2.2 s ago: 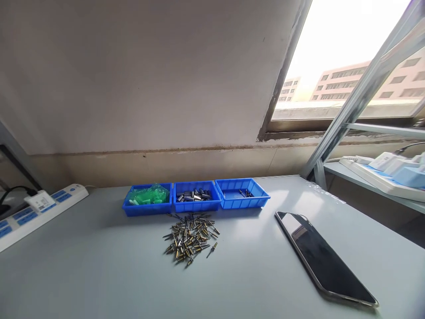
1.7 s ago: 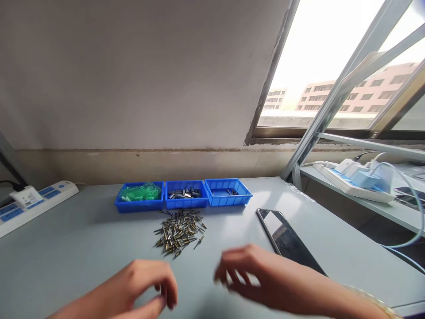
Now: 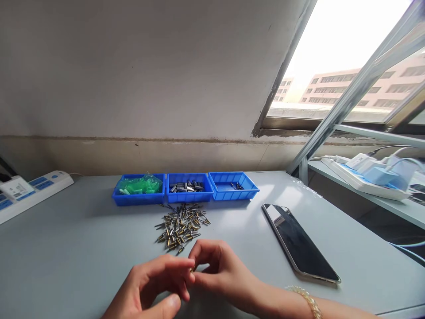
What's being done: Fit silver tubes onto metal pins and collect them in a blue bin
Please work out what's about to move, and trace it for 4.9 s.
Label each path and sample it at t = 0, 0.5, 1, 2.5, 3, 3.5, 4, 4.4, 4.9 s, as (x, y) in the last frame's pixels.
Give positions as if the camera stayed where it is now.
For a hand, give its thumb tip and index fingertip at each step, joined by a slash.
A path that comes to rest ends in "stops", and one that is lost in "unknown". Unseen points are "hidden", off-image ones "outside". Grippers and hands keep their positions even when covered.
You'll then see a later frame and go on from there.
metal pin with silver tube: hidden hidden (206, 218) (185, 276) (186, 271) hidden hidden hidden hidden
right hand: (179, 285)/(189, 276) (229, 181)/(221, 179) (211, 220)/(210, 224) (189, 283)/(190, 287) (179, 286)/(184, 277) (229, 176)/(220, 176) (202, 235)/(198, 241) (200, 235)/(196, 239) (199, 224)/(200, 233)

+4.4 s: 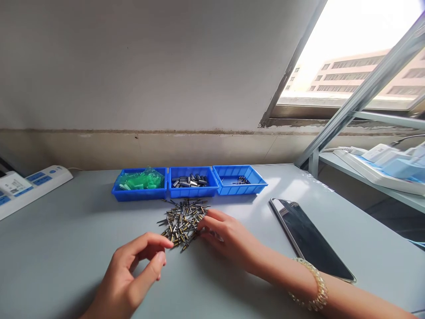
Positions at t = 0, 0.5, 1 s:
left hand: (163, 251)/(169, 252) (169, 254)/(173, 256) (171, 257)/(173, 256)
right hand: (204, 232)/(200, 236) (203, 220)/(205, 229) (208, 217)/(202, 222)

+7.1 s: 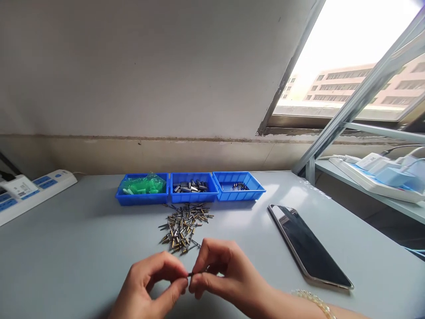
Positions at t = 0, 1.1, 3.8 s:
metal pin with silver tube: (196, 244) (196, 244) (202, 232)
right hand: (185, 294)/(199, 281) (184, 300)/(183, 305) (213, 232)/(211, 237)

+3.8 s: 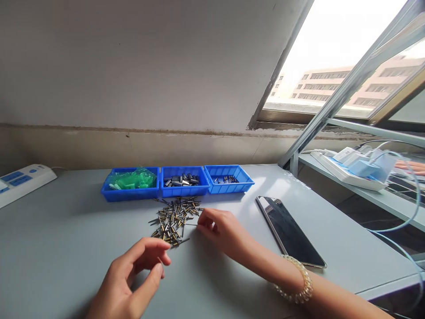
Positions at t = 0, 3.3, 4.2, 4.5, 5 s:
metal pin with silver tube: hidden hidden (202, 232) (186, 261) (178, 259)
right hand: (203, 225)/(202, 230) (199, 234)/(188, 231) (208, 232)/(205, 233) (195, 265)/(196, 265) (185, 259)/(187, 266)

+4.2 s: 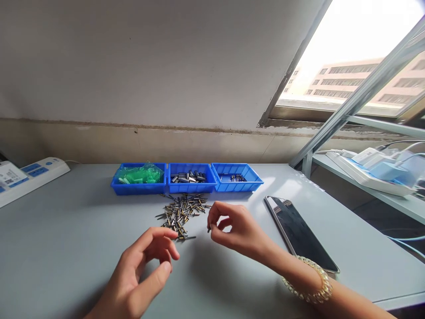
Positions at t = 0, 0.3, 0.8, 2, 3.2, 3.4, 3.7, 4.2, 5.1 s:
metal pin with silver tube: (209, 229) (193, 256) (186, 253) hidden hidden hidden hidden hidden hidden
metal pin with silver tube: (188, 237) (188, 237) (188, 237) (188, 237) (188, 237) (188, 237) (194, 221) (185, 263) (186, 256)
left hand: (170, 260)/(174, 242) (182, 264)/(185, 251) (174, 256)/(180, 263) (194, 291)/(198, 299) (171, 267)/(185, 270) (169, 259)/(181, 264) (165, 255)/(177, 255) (187, 264)/(185, 269) (180, 262)/(182, 254)
right hand: (215, 229)/(212, 230) (202, 260)/(204, 260) (192, 254)/(194, 260) (177, 291)/(178, 299) (217, 197)/(209, 197) (194, 237)/(192, 239) (204, 218)/(204, 227) (187, 272)/(187, 280) (184, 263)/(187, 264)

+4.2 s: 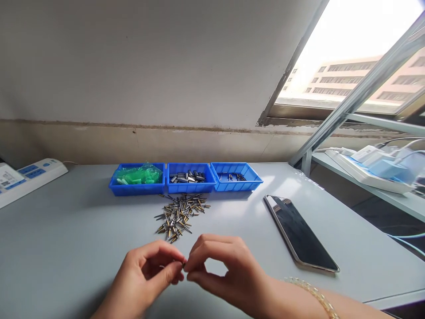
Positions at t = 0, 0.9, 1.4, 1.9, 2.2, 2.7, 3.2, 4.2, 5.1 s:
left hand: (186, 265)/(184, 270) (178, 264)/(181, 255) (184, 273)/(189, 273) (172, 274)/(185, 259) (157, 228)/(165, 227) (161, 227)/(165, 235) (174, 250)/(178, 261) (178, 262)/(184, 264) (162, 249)/(179, 243)
right hand: (186, 273)/(185, 282) (183, 265)/(187, 266) (187, 281)/(185, 287) (208, 207)/(199, 209) (231, 177)/(221, 170) (219, 194)/(212, 190) (191, 254)/(184, 251) (190, 257)/(189, 263) (223, 189)/(207, 191)

